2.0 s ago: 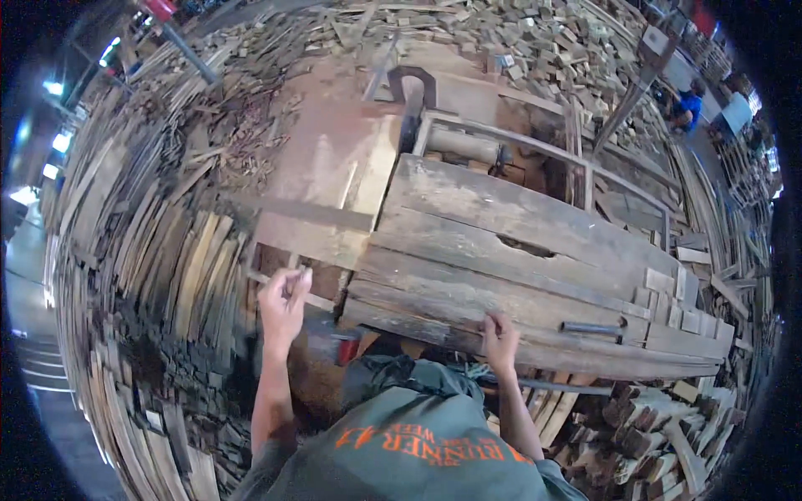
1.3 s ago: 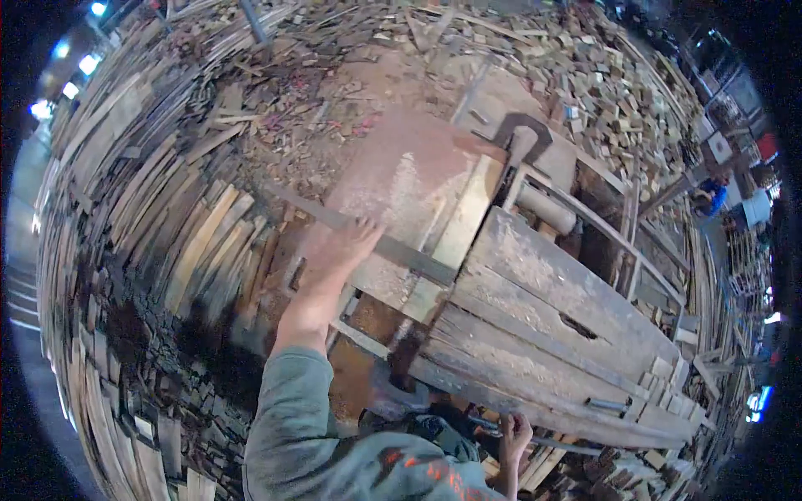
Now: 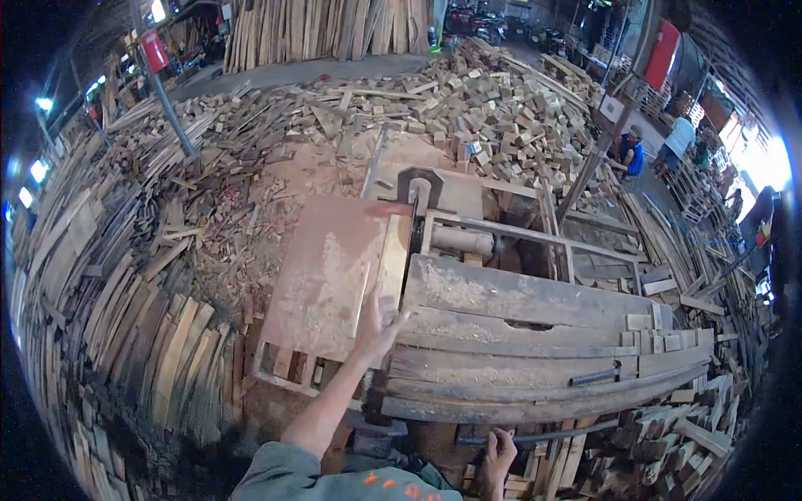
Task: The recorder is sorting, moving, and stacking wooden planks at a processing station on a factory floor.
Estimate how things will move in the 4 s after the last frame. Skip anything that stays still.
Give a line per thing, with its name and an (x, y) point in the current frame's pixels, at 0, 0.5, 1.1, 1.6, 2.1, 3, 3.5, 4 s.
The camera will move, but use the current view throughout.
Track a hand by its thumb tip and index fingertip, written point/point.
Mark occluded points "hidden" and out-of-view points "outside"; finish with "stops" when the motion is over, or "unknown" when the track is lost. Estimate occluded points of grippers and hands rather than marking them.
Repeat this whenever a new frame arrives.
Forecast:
left hand: (405, 312)/(377, 281) (484, 379)/(484, 358) outside outside unknown
right hand: (494, 435)/(494, 434) (528, 476)/(524, 481) unknown

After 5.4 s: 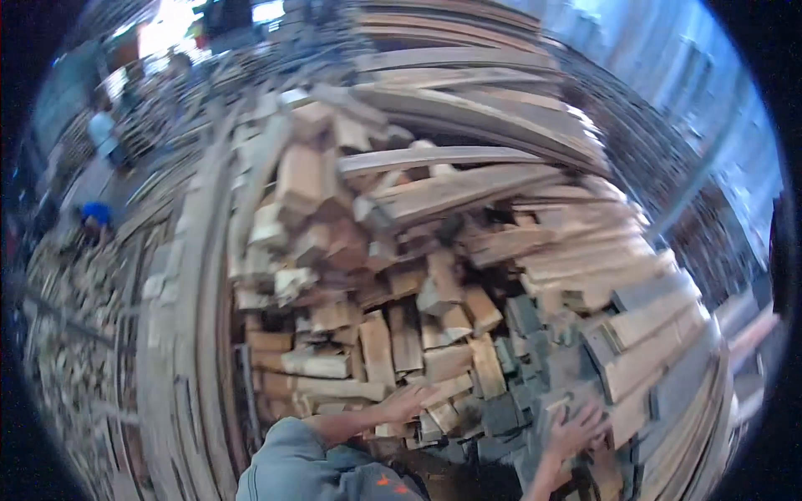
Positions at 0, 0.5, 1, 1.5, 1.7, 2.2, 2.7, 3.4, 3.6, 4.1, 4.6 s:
long tan plank with nail holes: (686, 462) (686, 462) (686, 462) (686, 462) (686, 462) (686, 462) (686, 462) (686, 462) (682, 459) (690, 481) (690, 477)
left hand: (420, 407)/(432, 392) (341, 443)/(334, 437) outside outside outside (343, 499)/(340, 491) (345, 493)/(341, 487) outside outside outside outside
right hand: (566, 410)/(595, 404) (571, 399)/(602, 396) (571, 387)/(595, 379) (571, 396)/(591, 389) (557, 397)/(584, 387) (453, 500)/(463, 485) outside outside outside unknown

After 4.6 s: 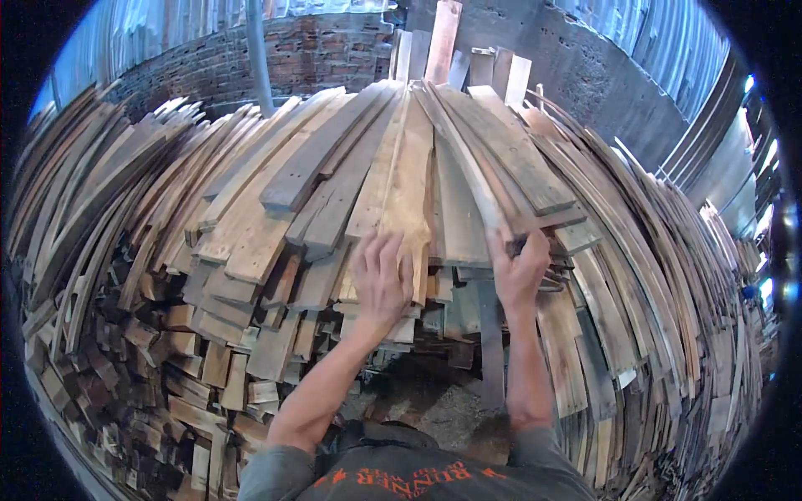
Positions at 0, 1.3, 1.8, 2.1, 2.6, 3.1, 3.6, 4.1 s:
long tan plank with nail holes: (466, 163) (447, 176) stops
thick grey plank: (321, 148) (323, 145) (361, 140) (370, 156) (379, 158) (379, 158) (379, 158) hidden
grey-brown plank with an angled end: (357, 135) (357, 135) (357, 135) (357, 135) (343, 133) (357, 117) (366, 129) (359, 156)
left hand: (403, 255)/(396, 233) (302, 204)/(272, 187) (345, 213)/(348, 171) (351, 205)/(344, 178) (311, 165)/(298, 168) (335, 131)/(328, 135) (383, 148)/(377, 145) (393, 220)/(385, 207)
right hand: (492, 232)/(514, 229) (492, 283)/(510, 257) (487, 279)/(510, 255) (490, 274)/(515, 249) (496, 283)/(519, 259) (496, 282)/(521, 261) (493, 278)/(516, 255) (498, 271)/(517, 249)

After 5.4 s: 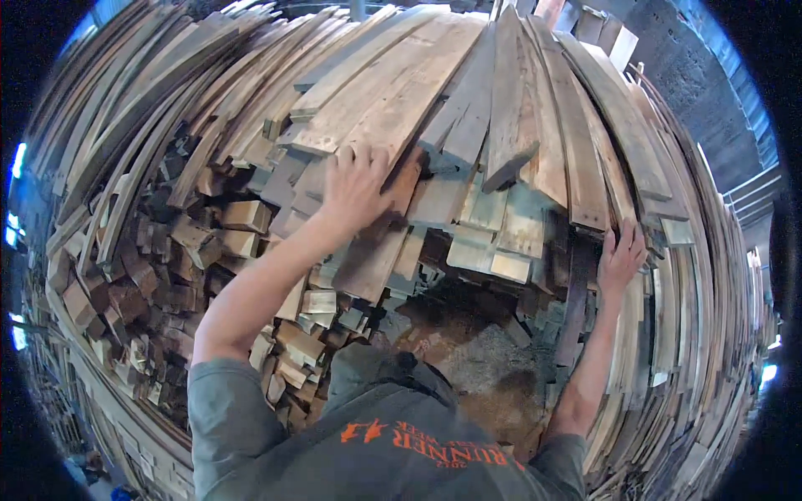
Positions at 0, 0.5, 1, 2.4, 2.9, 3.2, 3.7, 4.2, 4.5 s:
wide pale plank: (407, 94) (383, 44) (357, 54) (649, 216) (641, 321) (653, 301) (658, 190) hidden hidden
left hand: (392, 188)/(379, 154) (317, 39)/(303, 31) (287, 78)/(290, 83) (541, 160)/(557, 191) (600, 215)/(621, 243) (631, 191)/(640, 207) (671, 225)/(665, 174) (665, 228)/(690, 209) (655, 185)/(654, 143)
right hand: (612, 234)/(629, 220) (610, 233)/(629, 218) (615, 242)/(632, 227) (705, 343)/(715, 316) (643, 500)/(655, 486) (650, 449)/(665, 428) (651, 341)/(652, 309) (598, 389)/(596, 377) (610, 406)/(617, 395)

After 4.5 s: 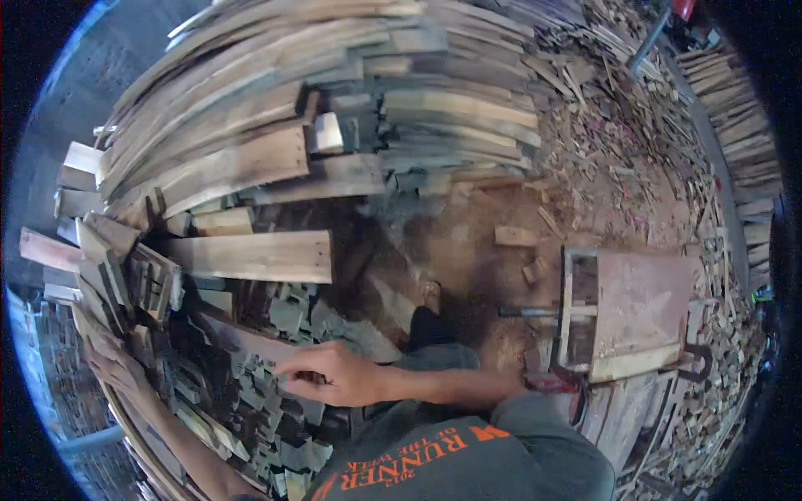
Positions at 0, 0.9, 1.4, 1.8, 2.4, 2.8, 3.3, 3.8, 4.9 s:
left hand: (103, 339)/(83, 341) outside outside outside outside outside/(327, 1) outside outside outside
right hand: (292, 391)/(279, 374) (574, 6)/(554, 5) (576, 18)/(561, 21) outside outside outside outside outside outside

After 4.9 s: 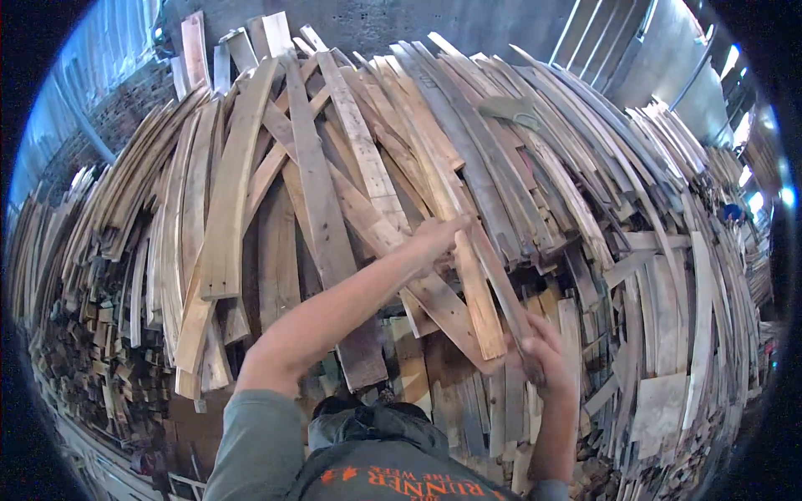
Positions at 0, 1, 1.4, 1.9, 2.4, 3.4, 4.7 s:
long golden plank: (454, 225) (452, 224) (464, 219) (472, 205) (456, 211) (315, 219) (421, 91)
narrow reddish-brown plank: (479, 238) (485, 206) stops
long grey-brown plank with dark holes: (326, 219) (326, 219) (326, 219) (326, 219) (326, 219) (306, 247) (430, 128)
olive-tan plank: (233, 175) (233, 175) (233, 175) (233, 175) (233, 175) (233, 175) (257, 147)
left hand: (468, 222)/(460, 236) (379, 227)/(356, 194) (476, 222)/(461, 231) (494, 215)/(498, 227) (439, 211)/(422, 195) (362, 303)/(354, 299) (280, 233)/(277, 216)
right hand: (527, 344)/(520, 316) (470, 331)/(485, 303) (497, 338)/(508, 301) (523, 366)/(534, 330) (494, 382)/(506, 343) (369, 348)/(361, 332) (554, 134)/(480, 170)

